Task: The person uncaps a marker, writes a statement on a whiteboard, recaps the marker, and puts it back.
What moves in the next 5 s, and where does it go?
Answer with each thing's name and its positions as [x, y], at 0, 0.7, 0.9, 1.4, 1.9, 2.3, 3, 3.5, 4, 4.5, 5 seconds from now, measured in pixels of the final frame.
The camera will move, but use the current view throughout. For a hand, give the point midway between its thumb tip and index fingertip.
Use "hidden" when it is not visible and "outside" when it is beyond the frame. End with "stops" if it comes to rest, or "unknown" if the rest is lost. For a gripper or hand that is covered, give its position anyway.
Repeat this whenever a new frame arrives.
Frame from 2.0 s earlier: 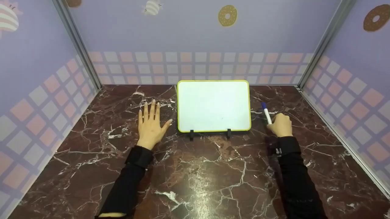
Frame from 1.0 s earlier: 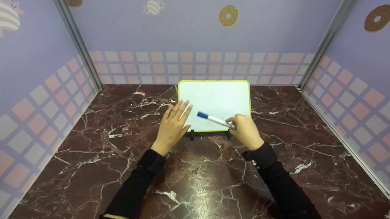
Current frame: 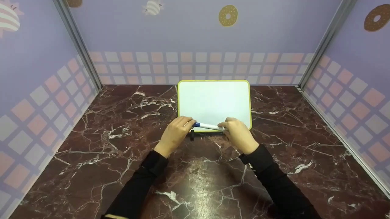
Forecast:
white marker with blue end: [211, 127] [220, 119] [219, 118] [219, 118] [218, 119] [218, 120] [213, 123] [209, 128] [211, 125] [212, 124] [215, 125]
blue marker cap: [196, 124] [176, 115] [165, 116] [155, 130] [154, 133] stops
left hand: [192, 121] [173, 113] [161, 114] [149, 125] [150, 130] [151, 130] [182, 111] [200, 126] [199, 124] stops
right hand: [218, 126] [228, 118] [228, 118] [227, 119] [226, 120] [226, 120] [222, 122] [215, 126] [215, 116] [208, 118] [208, 122]

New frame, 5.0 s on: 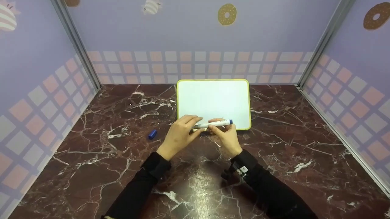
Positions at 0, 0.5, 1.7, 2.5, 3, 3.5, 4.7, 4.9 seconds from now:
white marker with blue end: [214, 124] [212, 114] [198, 102] [201, 107] [204, 105] [203, 106] [206, 107] [207, 109]
left hand: [200, 121] [178, 103] [177, 111] stops
right hand: [207, 121] [204, 110] [191, 99] [194, 104] [198, 102] [198, 104] [200, 104] [202, 106]

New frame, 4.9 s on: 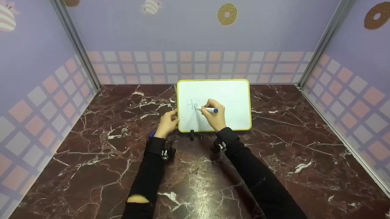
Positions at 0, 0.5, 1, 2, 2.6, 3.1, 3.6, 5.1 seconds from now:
white marker with blue end: [208, 109] [212, 104] [212, 107] [215, 103] [220, 108] [222, 106] [224, 109] [232, 105]
right hand: [202, 106] [206, 100] [206, 103] [209, 99] [216, 105] [217, 102] [219, 105] [228, 101]

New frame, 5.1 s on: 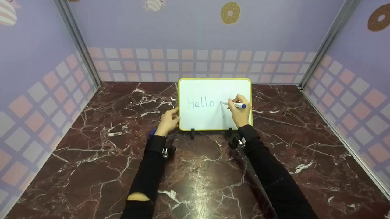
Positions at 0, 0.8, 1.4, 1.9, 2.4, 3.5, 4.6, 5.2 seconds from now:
white marker with blue end: [234, 105] [237, 104] [240, 104] [241, 104] [241, 104] [248, 104] [251, 99] [256, 105]
right hand: [230, 100] [233, 101] [236, 100] [238, 100] [238, 101] [245, 101] [247, 96] [254, 100]

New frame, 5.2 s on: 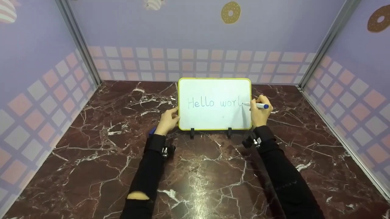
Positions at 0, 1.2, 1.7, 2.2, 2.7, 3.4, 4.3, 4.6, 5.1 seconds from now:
white marker with blue end: [256, 105] [257, 100] [257, 105] [261, 101] [260, 102] [263, 103] [285, 105] stops
left hand: [177, 109] [177, 109] [178, 109] [178, 109] [178, 109] [177, 109] [177, 109] [167, 107] [154, 123]
right hand: [253, 101] [253, 96] [255, 101] [258, 97] [258, 99] [261, 99] [285, 101] stops

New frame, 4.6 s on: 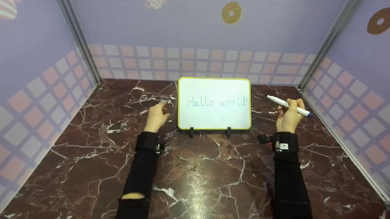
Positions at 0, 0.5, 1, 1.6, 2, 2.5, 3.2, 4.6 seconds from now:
white marker with blue end: [288, 105] [287, 105] [284, 105] [269, 105] [242, 108] [232, 111] [234, 111] [222, 106]
blue marker cap: hidden hidden hidden [167, 108] [188, 108] [203, 111] [214, 110] [208, 106]
left hand: [167, 106] [154, 122] [152, 119] [166, 106] [188, 106] [203, 109] [214, 109] [208, 104]
right hand: [288, 101] [286, 100] [283, 100] [266, 99] [239, 103] [229, 106] [230, 106] [216, 105]

